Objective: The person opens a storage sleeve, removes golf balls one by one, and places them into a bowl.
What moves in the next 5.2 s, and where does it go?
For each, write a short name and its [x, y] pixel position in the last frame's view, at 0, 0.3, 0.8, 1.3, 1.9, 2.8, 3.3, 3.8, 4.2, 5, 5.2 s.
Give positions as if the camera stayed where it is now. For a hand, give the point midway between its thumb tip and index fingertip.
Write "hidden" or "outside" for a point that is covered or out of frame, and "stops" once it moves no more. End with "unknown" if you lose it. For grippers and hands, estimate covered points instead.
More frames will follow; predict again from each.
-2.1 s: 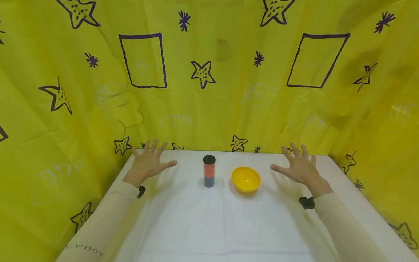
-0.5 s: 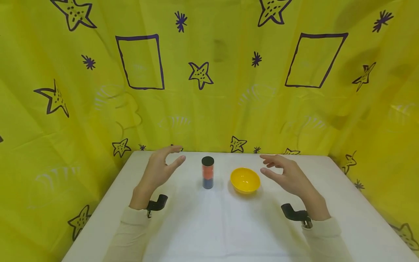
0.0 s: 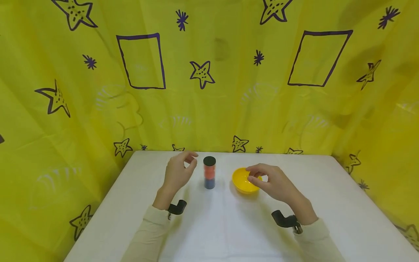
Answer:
clear plastic golf ball sleeve: [209, 175] [209, 175] [210, 174] [211, 175] [220, 178] [224, 178] [224, 180] [224, 185] [223, 186] [220, 187] [220, 188]
round black cap: [209, 161] [209, 161] [210, 161] [212, 163] [227, 175] [238, 175] [240, 175] [240, 180] [239, 181] [236, 182] [236, 183]
orange golf ball: [209, 168] [209, 168] [210, 168] [211, 170] [222, 177] [230, 176] [233, 177] [232, 182] [231, 184] stops
orange golf ball: [209, 175] [209, 175] [210, 175] [211, 176] [218, 180] [221, 179] [223, 182] [223, 186] [221, 187] [218, 188] [218, 188]
left hand: [199, 158] [204, 163] [213, 174] [215, 175] [224, 180] [229, 180] [230, 183] [230, 188] [229, 189] [226, 189] [225, 190]
right hand: [250, 177] [246, 184] [239, 191] [236, 192] [233, 181] [238, 178] [240, 178] [240, 182] [240, 183] stops

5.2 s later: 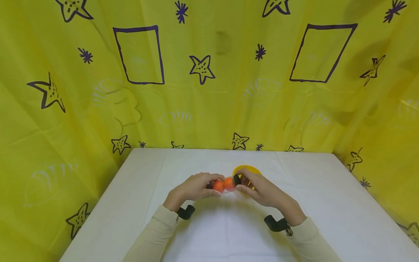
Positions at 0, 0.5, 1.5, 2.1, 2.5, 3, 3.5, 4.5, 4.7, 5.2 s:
clear plastic golf ball sleeve: [220, 186] [219, 186] [218, 183] [215, 178] [213, 174] [211, 172] stops
round black cap: [236, 180] [235, 182] [239, 179] [239, 182] [236, 185] [231, 193] [226, 203] [228, 206] stops
orange golf ball: [228, 183] [228, 185] [227, 181] [223, 176] [220, 172] [219, 169] [219, 169] [220, 170] stops
orange golf ball: [218, 186] [217, 187] [216, 183] [212, 179] [209, 176] [208, 173] stops
blue golf ball: [209, 187] [208, 188] [206, 185] [203, 180] [201, 176] [199, 175] [199, 174] stops
left hand: [226, 188] [225, 190] [223, 188] [220, 181] [218, 178] [216, 175] stops
right hand: [238, 183] [238, 185] [240, 181] [241, 184] [239, 187] [234, 196] [230, 205] [232, 208] [232, 207] [234, 192]

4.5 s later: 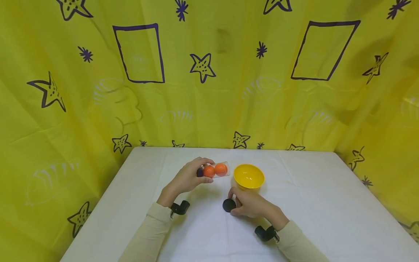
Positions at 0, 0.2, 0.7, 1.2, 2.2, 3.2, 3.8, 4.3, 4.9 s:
orange golf ball: [221, 169] [222, 169] [223, 170] [225, 173] [232, 176] [238, 174] [244, 170] [252, 166] [255, 168]
orange golf ball: [209, 171] [209, 171] [210, 170] [211, 172] [219, 173] [222, 172] [221, 171] [217, 170] [212, 170]
right hand: [233, 207] [233, 206] [234, 191] [235, 178] [235, 178] [239, 176] [247, 172] [255, 168] [258, 169]

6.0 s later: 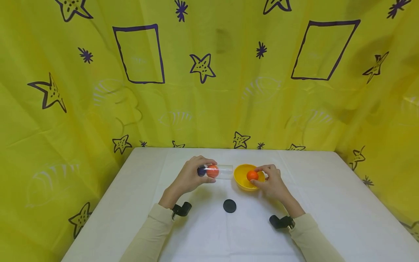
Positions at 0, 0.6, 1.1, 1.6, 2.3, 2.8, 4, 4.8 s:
orange golf ball: [252, 176] [246, 182] stops
orange golf ball: [212, 171] [213, 171] [213, 172] [213, 172] [213, 172] [214, 172] [241, 177] [246, 174]
blue golf ball: [202, 171] [202, 171] [202, 172] [203, 172] [203, 172] [204, 171] [224, 172] [224, 171]
right hand: [256, 177] [258, 174] [261, 171] [261, 171] [254, 172] [246, 177] [242, 178] [246, 176]

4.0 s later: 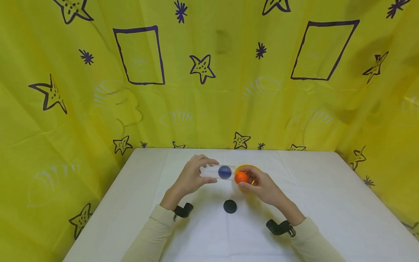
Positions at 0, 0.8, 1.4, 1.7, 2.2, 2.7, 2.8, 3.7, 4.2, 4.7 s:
orange golf ball: [242, 178] [246, 175] [251, 171] [253, 169] [255, 169] [257, 168] [257, 168] [259, 168] [259, 170] [259, 172]
right hand: [242, 179] [247, 176] [252, 173] [255, 171] [256, 171] [259, 170] [259, 170] [262, 169] [263, 170] [262, 173]

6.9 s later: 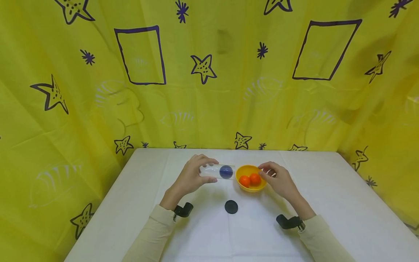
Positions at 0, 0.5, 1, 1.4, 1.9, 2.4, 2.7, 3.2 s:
blue golf ball: [226, 172] [228, 173] [231, 176] [231, 177] [240, 178] [243, 178] [245, 175] [254, 168]
right hand: [262, 171] [249, 178] [243, 180] [242, 181] [243, 181] [244, 180] [248, 177] [257, 170]

